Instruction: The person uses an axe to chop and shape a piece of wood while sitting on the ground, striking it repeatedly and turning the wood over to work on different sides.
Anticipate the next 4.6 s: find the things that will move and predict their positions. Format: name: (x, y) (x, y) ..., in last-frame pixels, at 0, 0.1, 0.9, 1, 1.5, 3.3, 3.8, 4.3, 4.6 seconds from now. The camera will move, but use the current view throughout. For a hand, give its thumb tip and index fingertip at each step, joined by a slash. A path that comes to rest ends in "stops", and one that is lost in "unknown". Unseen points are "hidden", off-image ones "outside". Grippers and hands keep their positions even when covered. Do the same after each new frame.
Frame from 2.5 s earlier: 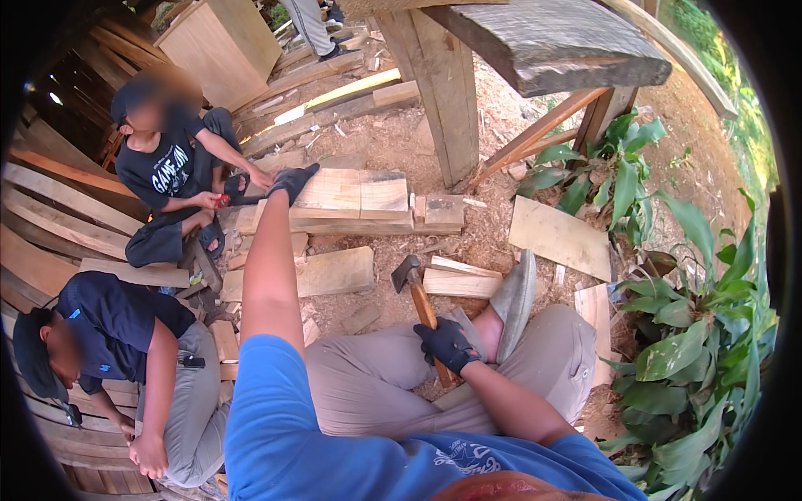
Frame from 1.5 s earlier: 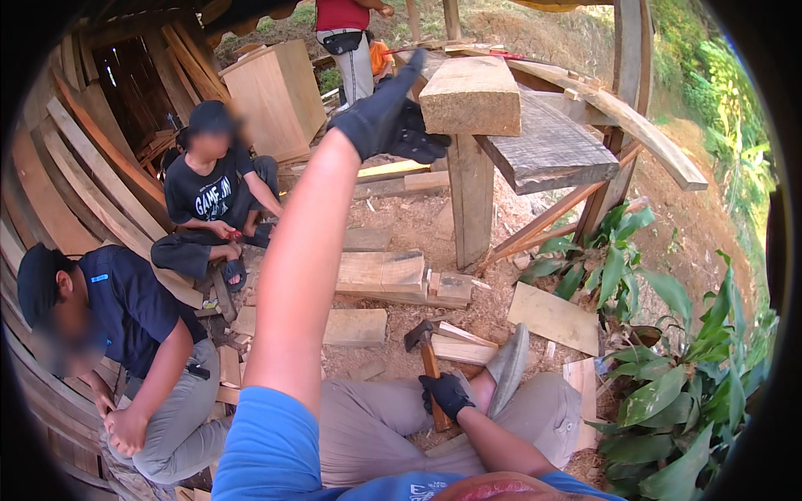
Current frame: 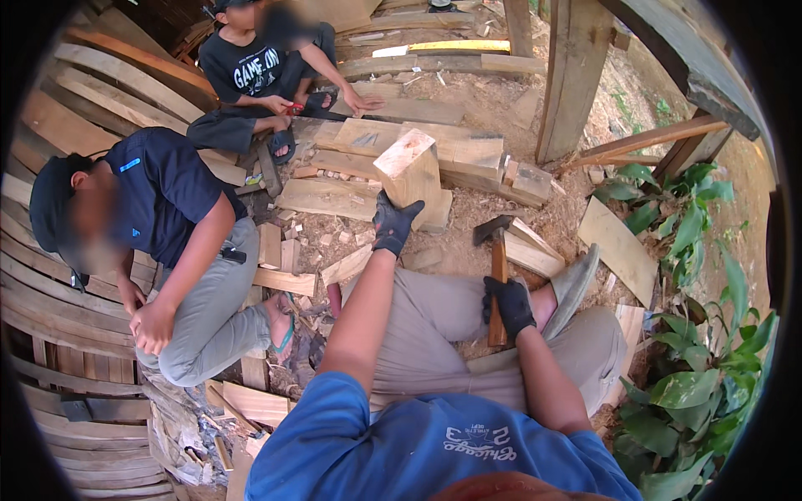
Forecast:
wooden-handled axe: (499, 268) (496, 268) (495, 270) (493, 268) (526, 172) (498, 273) (487, 207) (520, 190) (549, 176)
thick pale wood block: (410, 173) (407, 173) (404, 180) (400, 184) (393, 187) (361, 205) (438, 195) (458, 183) (487, 167)
left hand: (423, 206)/(393, 189) (421, 210)/(393, 194) (419, 144)/(389, 133) (410, 148)/(380, 137) (367, 139)/(361, 147) (303, 222)/(320, 211) (378, 234)/(397, 215) (404, 247)/(400, 231) (351, 229)/(348, 202)
right hand: (486, 280)/(488, 289) (485, 279)/(487, 289) (481, 281)/(483, 292) (480, 286)/(485, 296) (498, 204)/(505, 215) (482, 288)/(487, 298) (467, 198)/(469, 213) (477, 198)/(489, 198) (498, 185)/(515, 188)

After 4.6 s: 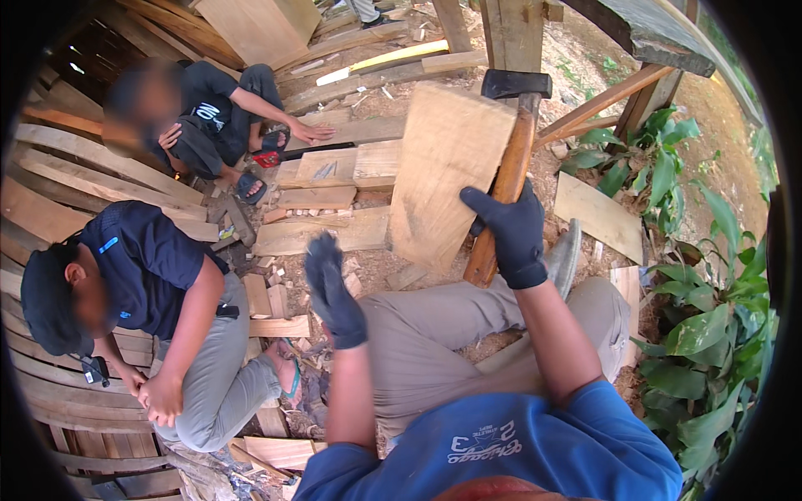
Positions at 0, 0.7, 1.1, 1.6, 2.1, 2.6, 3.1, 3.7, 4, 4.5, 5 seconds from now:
wooden-handled axe: (513, 169) (471, 202) (479, 246) (456, 262) (454, 197) (463, 176) (449, 178) (454, 172) (418, 228) (501, 148) (453, 179)
thick pale wood block: (449, 175) (397, 217) (376, 212) (361, 219) (363, 214) (356, 222) stops
left hand: (332, 266)/(323, 239) (392, 212)/(343, 172) (367, 218)/(338, 170) (363, 212)/(330, 179) (364, 212)/(329, 169) (355, 196)/(321, 184) (347, 177)/(331, 174) (325, 178)/(323, 188) stops
right hand: (464, 191)/(481, 189) (456, 229)/(466, 231) (469, 275)/(476, 275) (451, 290)/(460, 287) (431, 232)/(445, 230) (431, 216)/(450, 210) (430, 220)/(451, 216) (430, 208)/(447, 211) (411, 257)/(426, 255) (450, 173)/(456, 173) (432, 201)/(443, 210)

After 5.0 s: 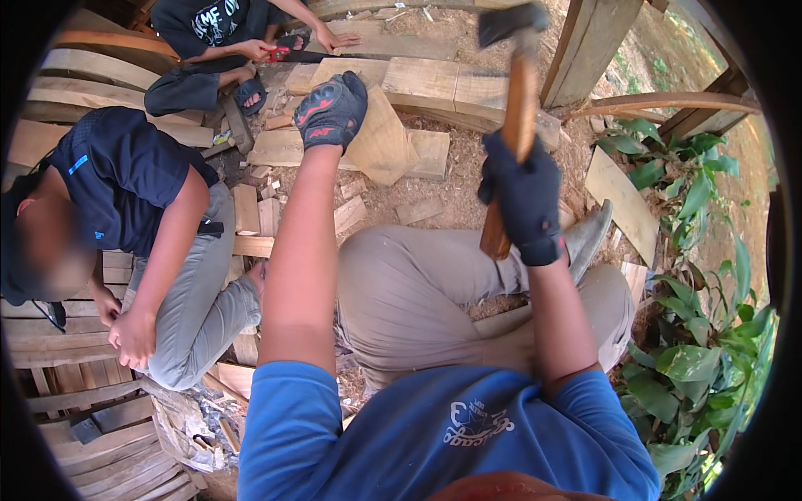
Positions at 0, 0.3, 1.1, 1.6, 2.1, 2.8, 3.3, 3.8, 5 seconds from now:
wooden-handled axe: (519, 119) (432, 171) (442, 168) (440, 165) (553, 80) (567, 67) (533, 83) (454, 181) (427, 177)
left hand: (351, 77)/(344, 93) (358, 72)/(348, 89) (363, 78)/(354, 94) (360, 74)/(354, 90) (358, 77)/(352, 93) (356, 78)/(349, 93) (348, 83)/(339, 94) (331, 84)/(323, 99) (337, 83)/(331, 102)
right hand: (490, 137)/(496, 150) (434, 187)/(448, 188) (428, 183)/(436, 197) (425, 181)/(435, 194) (502, 92)/(503, 106) (509, 79)/(507, 95) (502, 106)/(505, 116) (442, 193)/(451, 201) (418, 201)/(426, 209)

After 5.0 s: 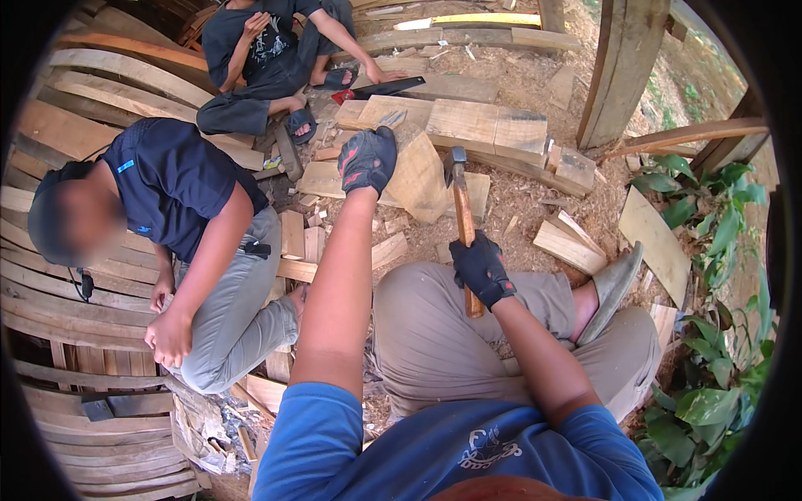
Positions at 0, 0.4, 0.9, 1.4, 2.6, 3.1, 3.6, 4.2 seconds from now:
wooden-handled axe: (464, 219) (466, 221) (480, 216) (544, 185) (491, 224) (514, 216) (595, 173) (595, 194)
thick pale wood block: (412, 175) (414, 177) (419, 179) (432, 177) (441, 176) (445, 174) (441, 181) (430, 174)
left hand: (381, 127)/(375, 144) (381, 125)/(375, 144) (431, 163)/(389, 139) (422, 130)/(403, 143) (414, 127)/(408, 141) (424, 130)/(417, 144) (405, 136)/(399, 149) (434, 156)/(395, 136)
right hand: (455, 242)/(462, 250) (451, 259)/(468, 255) (480, 256)/(491, 248) (527, 232)/(532, 232) (490, 260)/(505, 259) (511, 246)/(517, 257) (567, 231)/(570, 230) (563, 249)/(572, 244)

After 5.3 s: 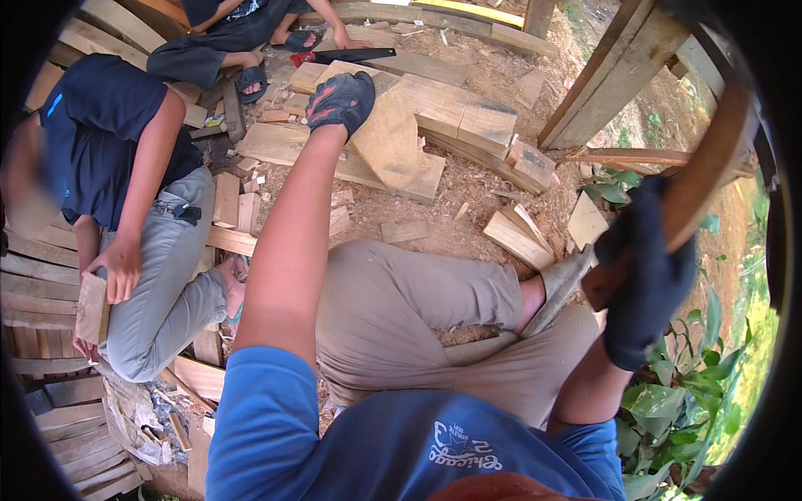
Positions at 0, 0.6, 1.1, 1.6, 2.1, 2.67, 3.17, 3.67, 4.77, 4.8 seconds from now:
wooden-handled axe: (695, 182) (462, 193) (473, 198) (477, 200) (453, 216) (469, 233) (464, 240) (466, 240) (713, 183) (728, 189)
thick pale wood block: (382, 132) (404, 137) (415, 139) (415, 138) (396, 137) (403, 127) (392, 125) (390, 125) (365, 144) (363, 147)
left hand: (361, 73)/(351, 86) (380, 78)/(374, 94) (395, 78)/(382, 96) (405, 75)/(387, 93) (379, 91)/(361, 105) (362, 106)/(361, 90) (344, 97)/(346, 82) (345, 97)/(349, 82) (352, 88)/(338, 102) (344, 86)/(335, 102)
right hand: (640, 196)/(641, 181) (451, 228)/(462, 231) (459, 232)/(464, 236) (466, 231)/(466, 234) (434, 259)/(442, 259) (439, 270)/(444, 273) (434, 273)/(439, 273) (433, 269)/(440, 270) (622, 219)/(622, 213) (639, 214)/(639, 205)

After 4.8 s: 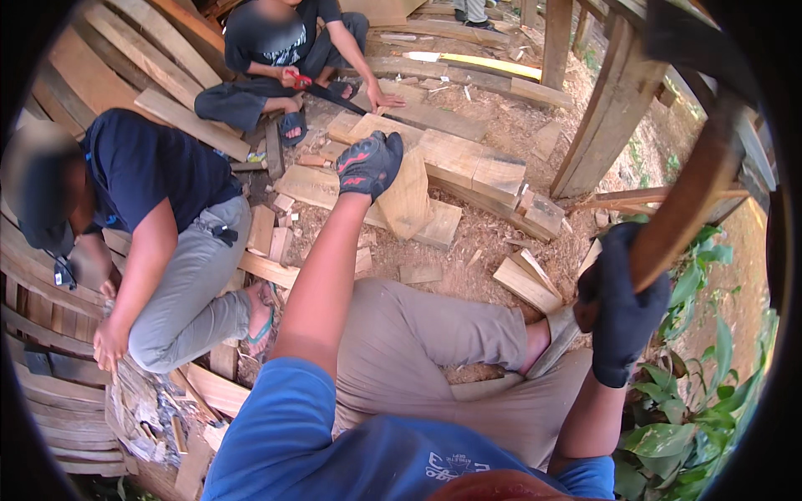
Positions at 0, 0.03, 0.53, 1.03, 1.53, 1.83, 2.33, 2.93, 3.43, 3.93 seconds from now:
wooden-handled axe: (687, 194) (699, 194) (467, 228) (486, 229) (649, 174) (661, 201) (617, 234) (523, 274) (630, 196) (621, 198)
thick pale wood block: (400, 188) (398, 190) (398, 191) (403, 189) (389, 191) (389, 191) (385, 198) (415, 196) (406, 197) (399, 199)
left hand: (391, 137)/(380, 149) (385, 136)/(377, 148) (382, 140)/(377, 153) (391, 135)/(386, 147) (390, 137)/(369, 151) (386, 138)/(369, 149) (394, 180)/(355, 157) (434, 174)/(398, 145) (386, 142)/(381, 155) (374, 144)/(369, 156)
right hand: (603, 240)/(605, 236) (616, 233)/(618, 226) (454, 265)/(460, 272) (455, 259)/(463, 267) (591, 217)/(594, 217) (598, 235)/(604, 230) (565, 280)/(567, 283) (502, 309)/(506, 317) (571, 225)/(566, 225) (570, 226)/(577, 232)

